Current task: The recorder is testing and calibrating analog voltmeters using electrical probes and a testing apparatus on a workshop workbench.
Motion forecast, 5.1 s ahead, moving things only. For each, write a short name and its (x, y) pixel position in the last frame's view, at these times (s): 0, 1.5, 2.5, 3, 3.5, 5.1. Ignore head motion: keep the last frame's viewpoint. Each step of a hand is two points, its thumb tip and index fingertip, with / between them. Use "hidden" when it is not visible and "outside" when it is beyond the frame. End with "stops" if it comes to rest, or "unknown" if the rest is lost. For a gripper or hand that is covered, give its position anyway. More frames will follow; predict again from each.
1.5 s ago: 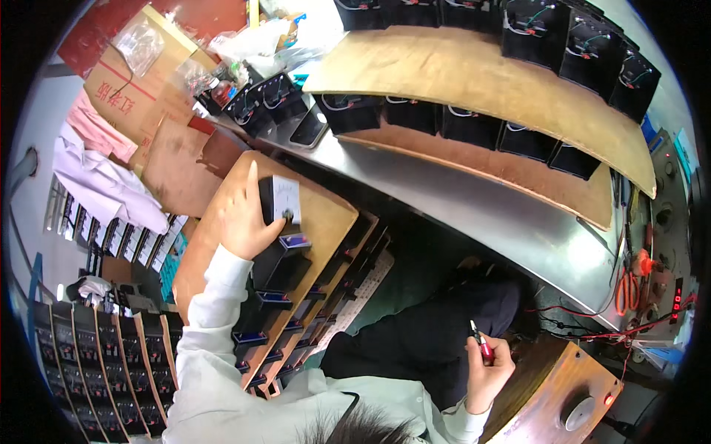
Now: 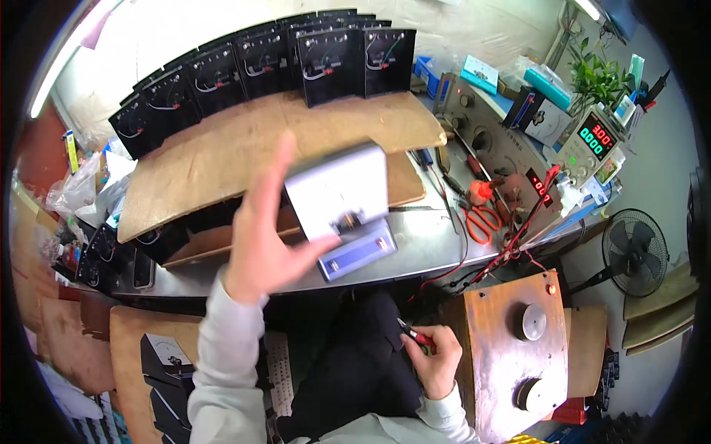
analog voltmeter with white dial (1): (342, 209) (361, 265) (548, 388) (549, 385) (548, 384) (354, 265)
red alligator clip lead: (422, 339) (401, 305) hidden hidden hidden (391, 309)
black alligator clip lead: (408, 331) (361, 318) hidden hidden hidden (355, 320)
left hand: (330, 234)/(291, 139) (353, 289)/(324, 211) (413, 379)/(433, 354) (401, 388)/(418, 361) (398, 390)/(417, 363) (348, 286)/(321, 219)
right hand: (404, 339)/(417, 333) (396, 312)/(408, 302) (527, 387)/(556, 404) (527, 383)/(555, 402) (526, 383)/(555, 400) (386, 319)/(398, 307)

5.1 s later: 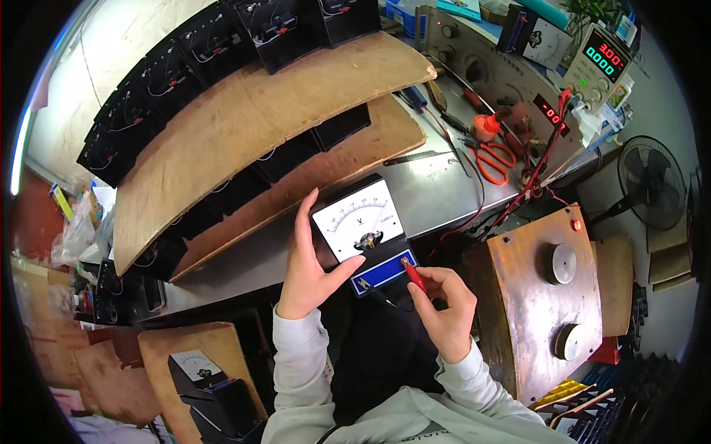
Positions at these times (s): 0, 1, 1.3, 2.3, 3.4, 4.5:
analog voltmeter with white dial (1): (364, 234) (319, 312) (184, 364) hidden hidden hidden
analog voltmeter with white dial (2): (283, 29) (283, 29) (283, 29) (283, 29) (287, 79) (387, 227)
red alligator clip lead: (413, 275) (398, 346) (419, 321) (425, 310) (444, 312) (413, 297)
black alligator clip lead: (375, 294) (376, 343) (400, 315) (412, 304) (430, 305) (394, 285)
left hand: (362, 258)/(318, 192) (331, 323)/(268, 308) (166, 389)/(133, 361) (276, 151)/(246, 70) (279, 63)/(226, 12) (378, 251)/(337, 183)
right hand: (409, 287)/(420, 272) (388, 343)/(389, 334) (401, 325)/(405, 315) (410, 318)/(419, 306) (429, 315)/(438, 306) (392, 291)/(408, 289)

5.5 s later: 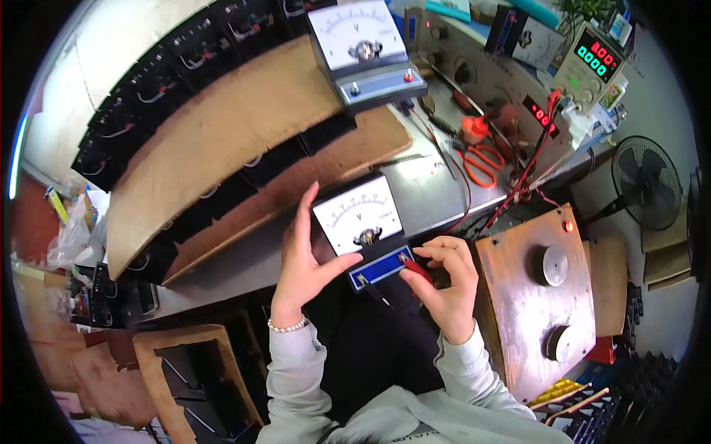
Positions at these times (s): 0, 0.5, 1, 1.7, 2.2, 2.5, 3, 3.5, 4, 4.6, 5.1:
analog voltmeter with white dial (2): (362, 230) (494, 283) (580, 337) (559, 307) (359, 243) (352, 239) (350, 240) (357, 240) (301, 318) outside outside
red alligator clip lead: (417, 269) hidden hidden hidden (405, 285) (404, 280) (417, 294) (400, 333) (412, 329) hidden hidden
black alligator clip lead: (373, 291) hidden hidden hidden (374, 303) (370, 299) (362, 300) (379, 320) (394, 322) hidden hidden
left hand: (361, 257)/(318, 184) (422, 325)/(415, 266) (435, 335)/(451, 308) (411, 345)/(414, 298) (358, 270)/(312, 209) (356, 267)/(305, 206) (347, 260)/(300, 200) (353, 261)/(305, 200) (312, 335)/(251, 300) outside (153, 425)/(125, 405)
right hand: (402, 275)/(419, 249) (448, 314)/(517, 273) (557, 336)/(587, 354) (526, 318)/(574, 316) (381, 287)/(426, 232) (397, 292)/(412, 276) (405, 297)/(418, 293) (379, 327)/(387, 319) (396, 332)/(402, 321) (404, 270)/(402, 265) (567, 293)/(559, 288)

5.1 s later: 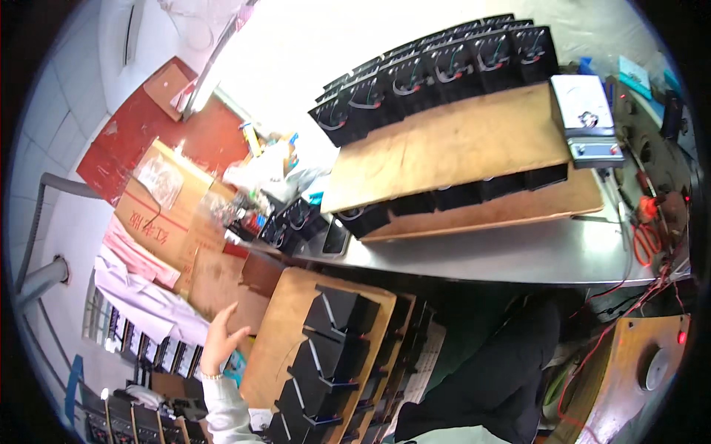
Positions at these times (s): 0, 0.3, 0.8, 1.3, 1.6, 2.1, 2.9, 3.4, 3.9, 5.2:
analog voltmeter with white dial (3): (585, 120) (585, 120) (581, 123) (542, 260) (542, 267) (543, 264) (543, 263) (544, 262) (544, 270) hidden
red alligator clip lead: hidden hidden hidden (570, 346) (538, 331) (546, 334) (573, 314) (566, 315) (565, 315) hidden
black alligator clip lead: hidden hidden hidden (560, 332) (530, 317) (528, 317) (528, 316) (528, 315) hidden hidden
left hand: (248, 334)/(235, 307) (339, 214)/(337, 180) (559, 141)/(526, 75) (521, 279)/(519, 218) (532, 289)/(521, 220) (530, 287)/(520, 216) unknown
right hand: (653, 382)/(650, 375) (639, 374)/(637, 366) (579, 362)/(583, 362) (551, 338)/(564, 334) (527, 322)/(539, 322) (527, 328)/(550, 320) (563, 314)/(571, 309) (556, 316)/(567, 308) (533, 319)/(586, 278) unknown

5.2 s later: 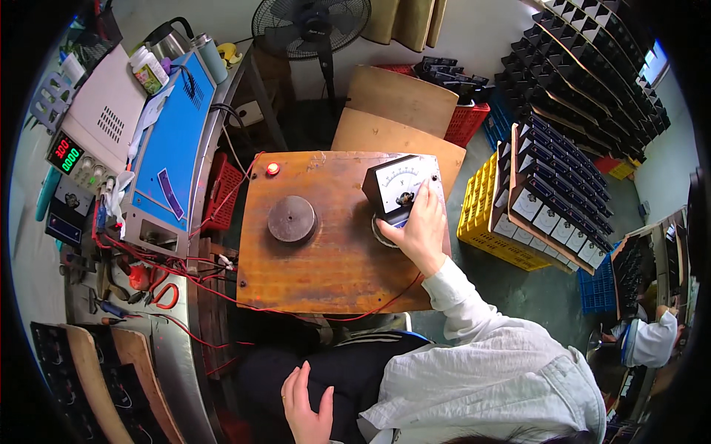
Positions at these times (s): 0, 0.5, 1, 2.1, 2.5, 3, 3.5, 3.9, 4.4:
analog voltmeter with white dial (3): (402, 189) (406, 186) (233, 349) (201, 416) (208, 411) hidden outside outside hidden
red alligator clip lead: hidden hidden hidden (240, 395) (257, 384) (277, 399) (246, 342) (252, 341) (285, 344)
black alligator clip lead: hidden hidden hidden (244, 432) (253, 416) hidden hidden hidden (277, 354)
left hand: (329, 388)/(306, 365) (334, 387)/(313, 364) (266, 406)/(219, 408) (221, 425)/(171, 425) (230, 421)/(195, 431) unknown
right hand: (383, 222)/(429, 180) (388, 220)/(431, 176) (269, 374)/(222, 314) (242, 402)/(236, 389) (262, 398)/(253, 390) (282, 409)/(275, 405) (243, 356)/(244, 349) (251, 354)/(250, 345) (282, 356)/(282, 350)

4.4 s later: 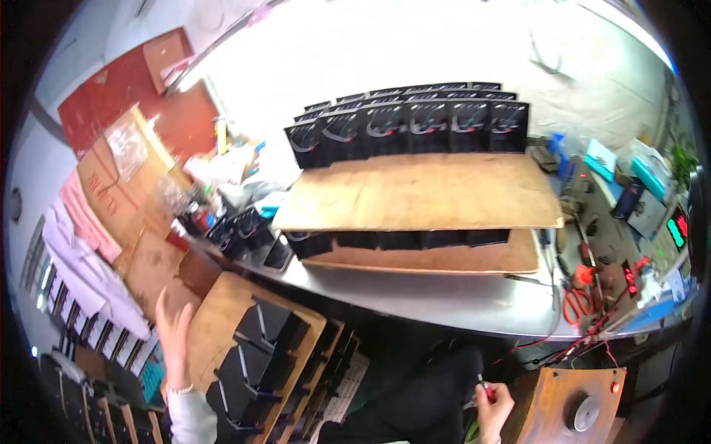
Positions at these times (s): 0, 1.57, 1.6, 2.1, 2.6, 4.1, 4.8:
analog voltmeter with white dial (4): (386, 129) (371, 235) (384, 252) (461, 297) (464, 302) (487, 353) outside
red alligator clip lead: (490, 393) (477, 414) (477, 414) (479, 394) (449, 360) hidden hidden
black alligator clip lead: (482, 383) (473, 404) (472, 403) (471, 379) (446, 344) hidden hidden
left hand: (188, 311)/(164, 290) (352, 243)/(360, 226) (368, 272)/(377, 256) (447, 330)/(446, 296) (450, 317)/(444, 251) (464, 375)/(472, 318) (470, 422)/(502, 398)
right hand: (479, 387)/(484, 388) (468, 407)/(478, 406) (468, 408)/(478, 407) (466, 381)/(478, 380) (440, 353)/(450, 351) (448, 380)/(517, 357) unknown

